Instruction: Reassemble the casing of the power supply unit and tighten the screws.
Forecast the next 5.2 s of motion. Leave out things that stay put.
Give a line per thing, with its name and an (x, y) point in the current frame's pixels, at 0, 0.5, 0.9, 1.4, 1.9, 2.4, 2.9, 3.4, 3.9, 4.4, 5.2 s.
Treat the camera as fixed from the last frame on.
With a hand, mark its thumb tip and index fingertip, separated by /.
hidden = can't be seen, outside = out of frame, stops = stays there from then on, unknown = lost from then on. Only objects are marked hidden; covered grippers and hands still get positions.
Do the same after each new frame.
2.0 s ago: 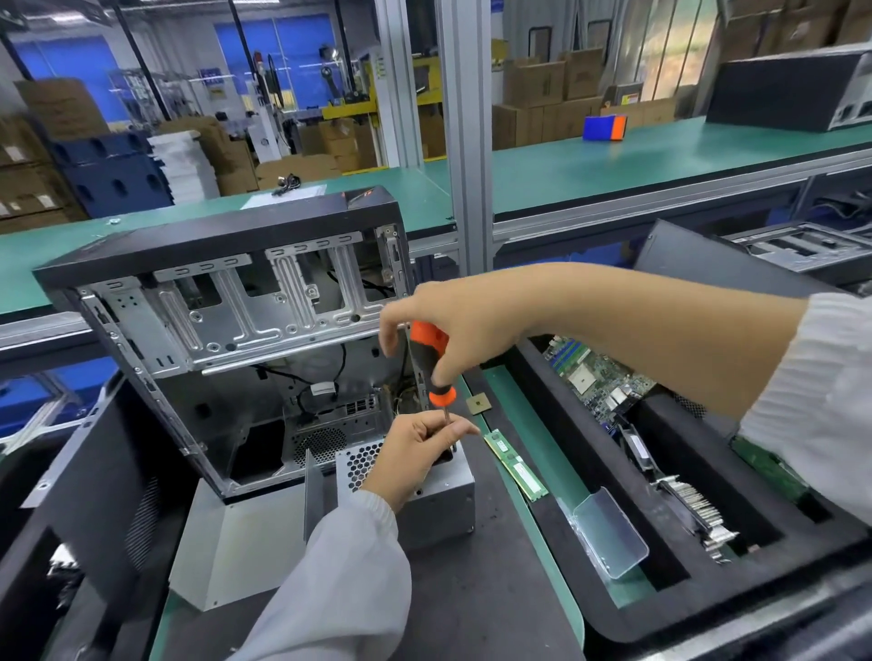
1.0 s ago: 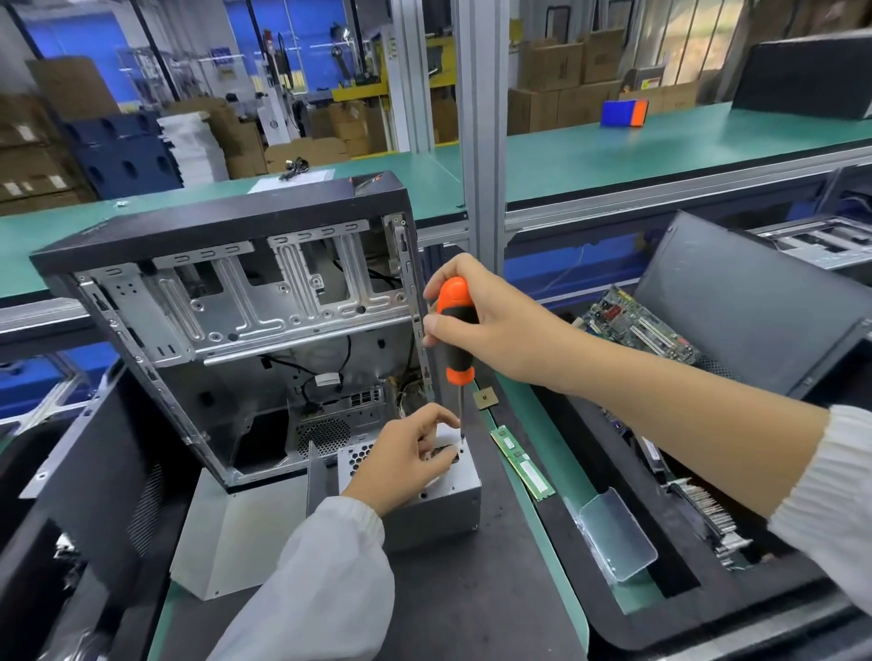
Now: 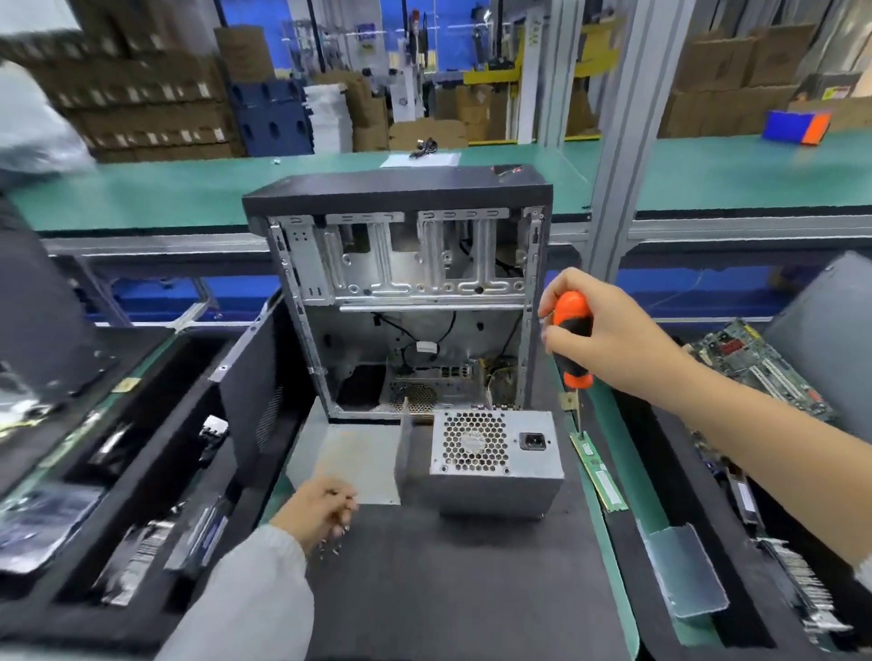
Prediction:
orange and black screwdriver: (575, 348) (515, 392) (509, 411) (551, 453) (551, 511) (546, 532) (588, 529) (579, 550) (565, 544) (571, 543) (482, 511)
metal power supply unit: (496, 461) (496, 461) (497, 461) (501, 483) (487, 518) (471, 505) (484, 508) stops
left hand: (339, 504)/(351, 504) (275, 516)/(320, 513) (292, 556)/(321, 502) (385, 476)/(404, 518) (423, 522)/(442, 513) (448, 522)/(445, 524) (453, 521)/(458, 533) (453, 528)/(454, 540) (467, 530)/(458, 537) (462, 519)/(457, 531) (432, 526)/(431, 538)
right hand: (543, 328)/(544, 316) (496, 401)/(489, 394) (484, 452)/(482, 395) (487, 499)/(493, 443) (501, 525)/(472, 495) (479, 525)/(486, 503) (536, 520)/(530, 520) (535, 539)/(524, 526) (538, 540)/(528, 532) (535, 540)/(532, 535) (453, 536)/(460, 537)

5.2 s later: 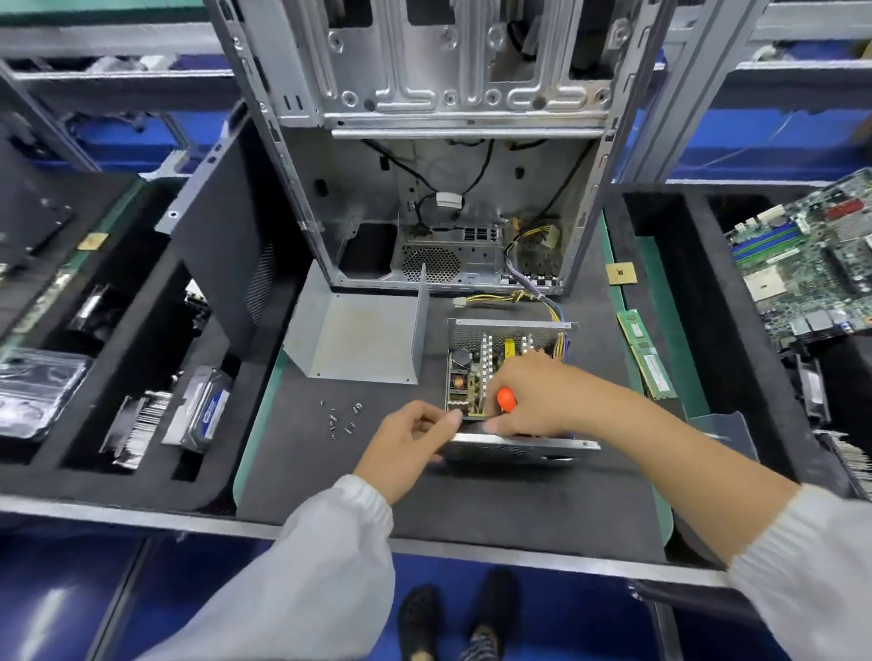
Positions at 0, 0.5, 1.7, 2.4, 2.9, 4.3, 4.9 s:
orange and black screwdriver: (518, 401) (521, 393) (563, 370) (624, 379) (602, 420) (636, 422) (614, 426)
small black cooling fan: (488, 425) (487, 423) (493, 406) (529, 348) (534, 366) (541, 362) (548, 361)
left hand: (457, 412)/(454, 424) (452, 408)/(457, 424) (438, 409)/(462, 406) (509, 319)/(513, 323) (503, 339)/(509, 359) (516, 336)/(510, 366) (525, 336)/(515, 363)
right hand: (482, 426)/(490, 428) (487, 431)/(494, 425) (473, 395)/(484, 388) (593, 410)/(597, 396) (567, 425)/(564, 412) (582, 425)/(602, 420) (581, 426)/(598, 418)

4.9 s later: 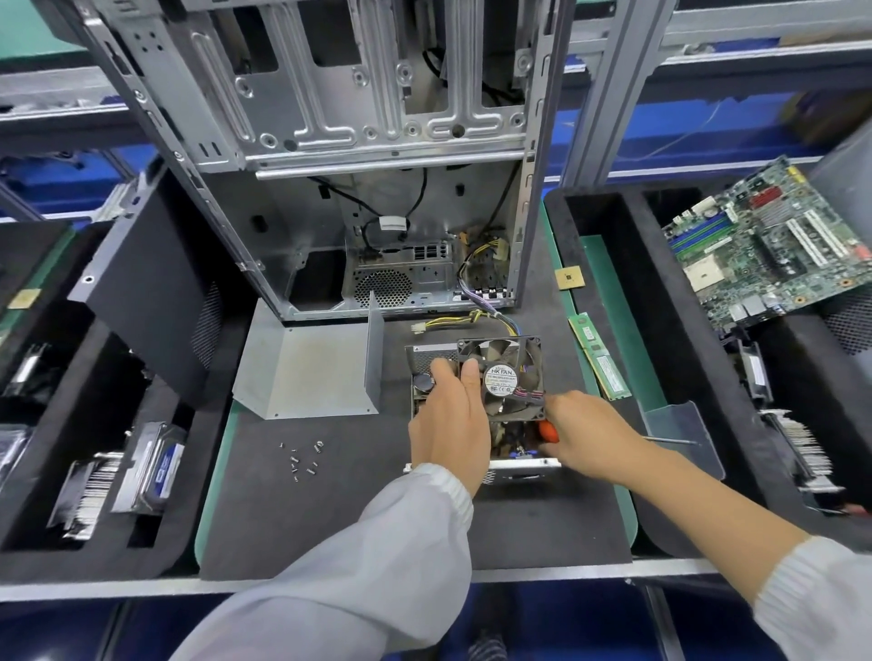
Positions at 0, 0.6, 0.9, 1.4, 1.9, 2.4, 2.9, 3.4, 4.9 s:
orange and black screwdriver: (572, 433) (589, 434) (597, 430) (628, 420) (530, 365) (372, 355) (443, 281) (444, 344) (375, 406)
small black cooling fan: (500, 379) (504, 383) (505, 382) (483, 363) (329, 322) (308, 350) stops
left hand: (471, 360)/(467, 386) (475, 362)/(467, 386) (474, 362)/(467, 385) (447, 352)/(461, 376) (293, 323)/(308, 339) (285, 363)/(287, 351) (399, 403)/(405, 399) (425, 471)/(423, 419) (417, 449)/(416, 424)
right hand: (541, 436)/(555, 427) (556, 443)/(555, 444) (557, 439)/(562, 444) (546, 426)/(557, 424) (434, 369)/(459, 385) (319, 383)/(349, 367) (422, 254)/(434, 235) (426, 321)/(439, 305) (347, 415)/(353, 394)

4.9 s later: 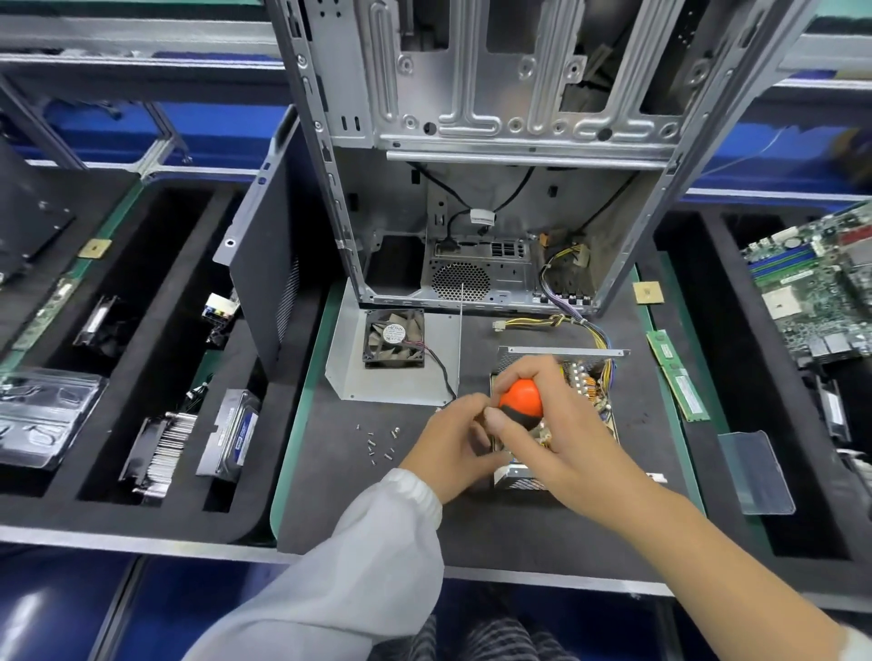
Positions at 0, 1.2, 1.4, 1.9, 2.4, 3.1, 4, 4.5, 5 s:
orange and black screwdriver: (518, 406) (540, 398) (532, 430) hidden hidden hidden hidden hidden (538, 392)
left hand: (509, 449)/(512, 424) (532, 445)/(548, 427) (535, 442)/(556, 421) (538, 453)/(560, 432) (539, 441)/(558, 424) (514, 430)/(524, 427) (549, 453)/(553, 442) (552, 450)/(547, 438) (550, 446)/(566, 437)
right hand: (488, 412)/(494, 391) (497, 428)/(526, 393) (491, 406)/(546, 409) (540, 438)/(496, 414) (536, 418)/(497, 392) (528, 422)/(487, 408) (532, 407)/(533, 397) (522, 394)/(532, 375) (547, 391)/(548, 362)

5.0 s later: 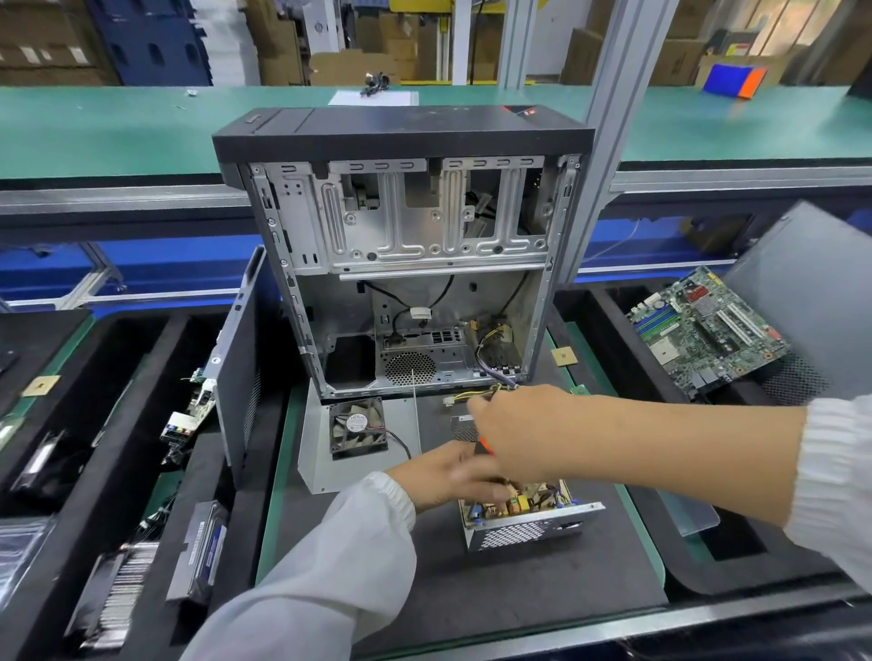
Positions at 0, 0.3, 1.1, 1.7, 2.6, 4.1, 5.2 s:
orange and black screwdriver: (486, 446) (484, 446) (476, 448) (479, 441) hidden (513, 442) (567, 415)
left hand: (506, 492)/(517, 483) (510, 499)/(515, 474) (512, 493)/(523, 480) (514, 490)/(524, 479) (506, 496)/(509, 480) (472, 513)/(464, 511) (464, 452)/(470, 448)
right hand: (492, 443)/(490, 420) (483, 462)/(450, 444) (469, 467)/(460, 421) (468, 440)/(487, 417) (480, 455)/(473, 428) (501, 436)/(491, 418) (540, 402)/(561, 400)

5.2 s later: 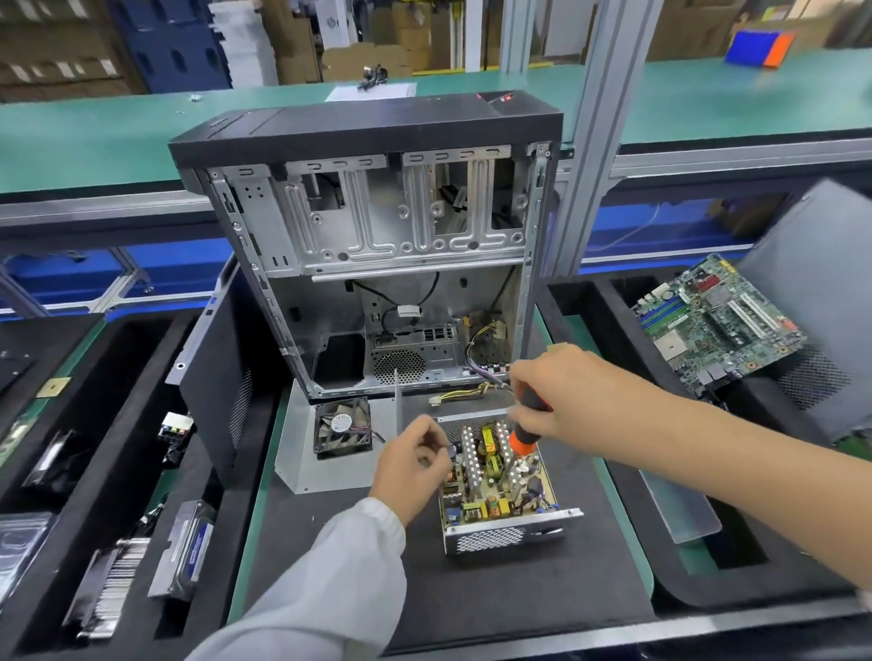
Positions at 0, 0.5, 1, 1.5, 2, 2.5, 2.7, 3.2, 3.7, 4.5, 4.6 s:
orange and black screwdriver: (529, 420) (592, 419) (591, 432) (593, 433) (582, 451) (561, 462) (575, 464) (580, 464) (585, 440) (580, 459) (580, 456)
left hand: (440, 454)/(443, 451) (523, 431)/(536, 438) (566, 483)/(541, 488) (557, 447)/(524, 487) (572, 483)/(584, 463) (584, 487)/(585, 473) (583, 489)/(595, 473) (580, 485)/(568, 488) (586, 480)/(591, 469) (593, 479)/(568, 459) (590, 480)/(579, 469)
right hand: (501, 406)/(523, 404) (567, 403)/(599, 407) (570, 420)/(603, 424) (577, 422)/(604, 427) (579, 420)/(580, 432) (567, 470)/(534, 439) (579, 432)/(574, 420) (563, 439)/(590, 429) (577, 448)/(582, 412) (599, 454)/(551, 425) (575, 450)/(549, 408)

